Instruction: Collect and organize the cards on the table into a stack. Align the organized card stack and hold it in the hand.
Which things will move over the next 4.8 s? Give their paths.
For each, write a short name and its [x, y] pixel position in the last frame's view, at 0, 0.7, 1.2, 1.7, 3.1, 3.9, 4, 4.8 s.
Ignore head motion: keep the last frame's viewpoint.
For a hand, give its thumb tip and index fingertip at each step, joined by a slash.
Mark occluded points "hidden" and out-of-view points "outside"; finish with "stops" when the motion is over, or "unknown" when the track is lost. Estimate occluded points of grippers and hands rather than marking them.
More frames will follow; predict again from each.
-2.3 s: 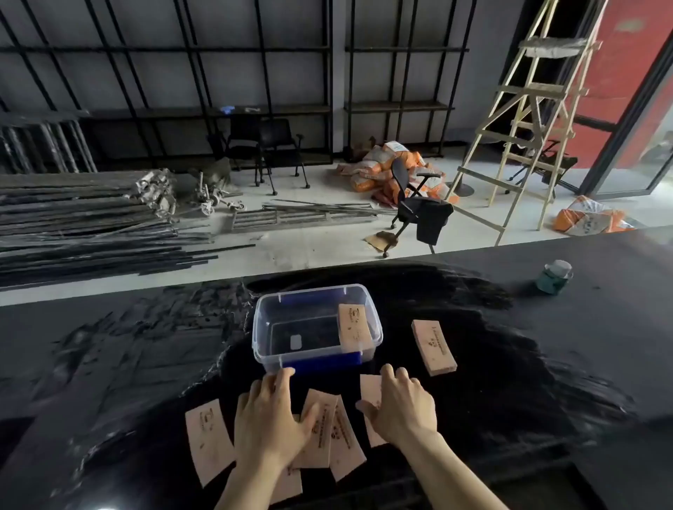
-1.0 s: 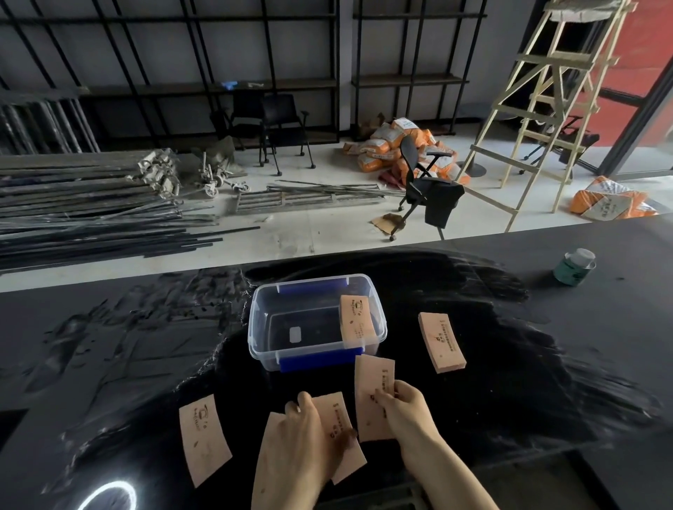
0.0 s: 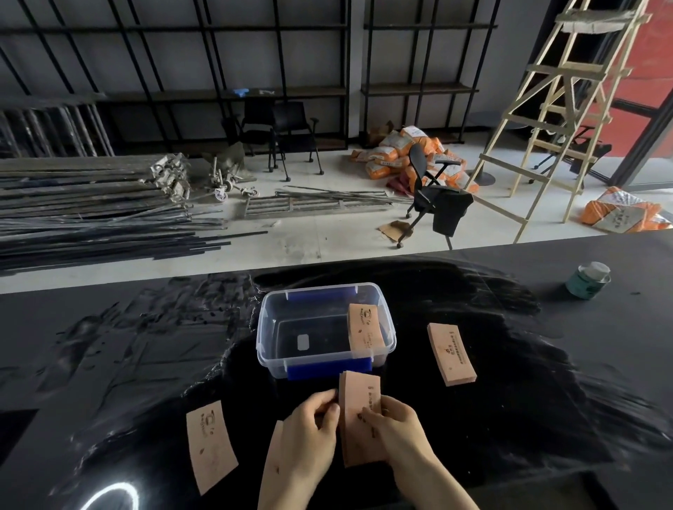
stack of tan cards: [362, 417] [333, 423] [300, 422] [288, 426] [448, 345] [435, 362] [420, 369] [342, 395]
tan printed card: [211, 446] [211, 446] [201, 447] [233, 448] hidden hidden hidden hidden
left hand: [332, 403]/[331, 385] [284, 428]/[277, 407] [253, 406]/[243, 387] [231, 440]/[204, 406] [440, 350]/[427, 340] [431, 376]/[427, 354] [418, 385]/[418, 355] [315, 371]/[352, 378]
right hand: [364, 415]/[357, 410] [337, 422]/[329, 419] [309, 422]/[298, 416] [294, 424]/[287, 417] [452, 345]/[458, 337] [446, 379]/[438, 353] [432, 389]/[423, 358] [372, 372]/[330, 381]

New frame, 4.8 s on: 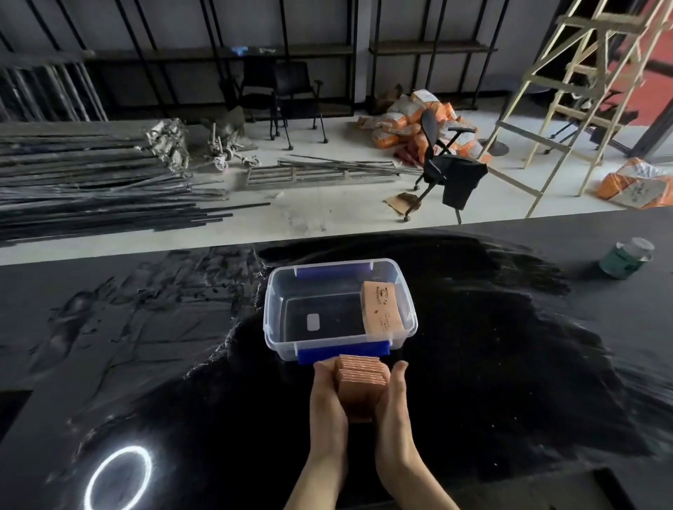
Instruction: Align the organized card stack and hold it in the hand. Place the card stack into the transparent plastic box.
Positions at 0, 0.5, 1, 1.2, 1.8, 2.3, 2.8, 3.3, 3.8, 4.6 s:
stack of tan cards: [361, 383] [354, 379] [358, 367] [371, 377] [333, 403] [341, 402] [337, 395] [338, 394] [340, 399] [345, 337]
left hand: [331, 356]/[371, 363] [328, 357]/[364, 361] [334, 355]/[363, 366] [356, 422]/[358, 387] [322, 426]/[336, 382] [296, 365]/[317, 386] [285, 356]/[312, 375] [285, 358]/[312, 374] [328, 413]/[342, 372] [348, 343]/[342, 335]
right hand: [395, 359]/[346, 365] [391, 351]/[352, 351] [395, 345]/[350, 358] [421, 339]/[370, 344] [361, 360]/[350, 381] [378, 356]/[362, 383] [381, 352]/[357, 381] [381, 353]/[357, 380] [382, 344]/[352, 371] [351, 332]/[348, 324]

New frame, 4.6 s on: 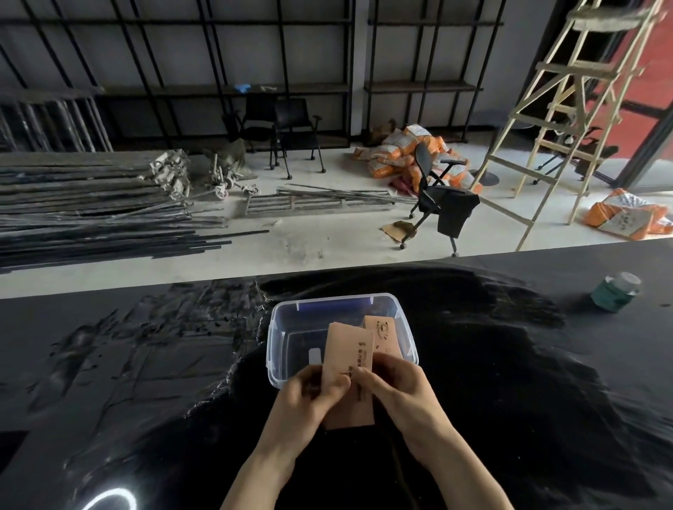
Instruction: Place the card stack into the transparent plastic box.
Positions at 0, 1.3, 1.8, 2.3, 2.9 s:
stack of tan cards: [348, 375] [355, 410] [359, 405] [364, 412] [366, 412]
left hand: [351, 382]/[345, 373] [358, 409]/[335, 399] [366, 403]/[339, 399] [360, 415]/[348, 413] [358, 395]/[338, 382]
right hand: [354, 370]/[351, 362] [373, 447]/[362, 447] [381, 465]/[367, 460] [393, 420]/[380, 396] [395, 404]/[384, 382]

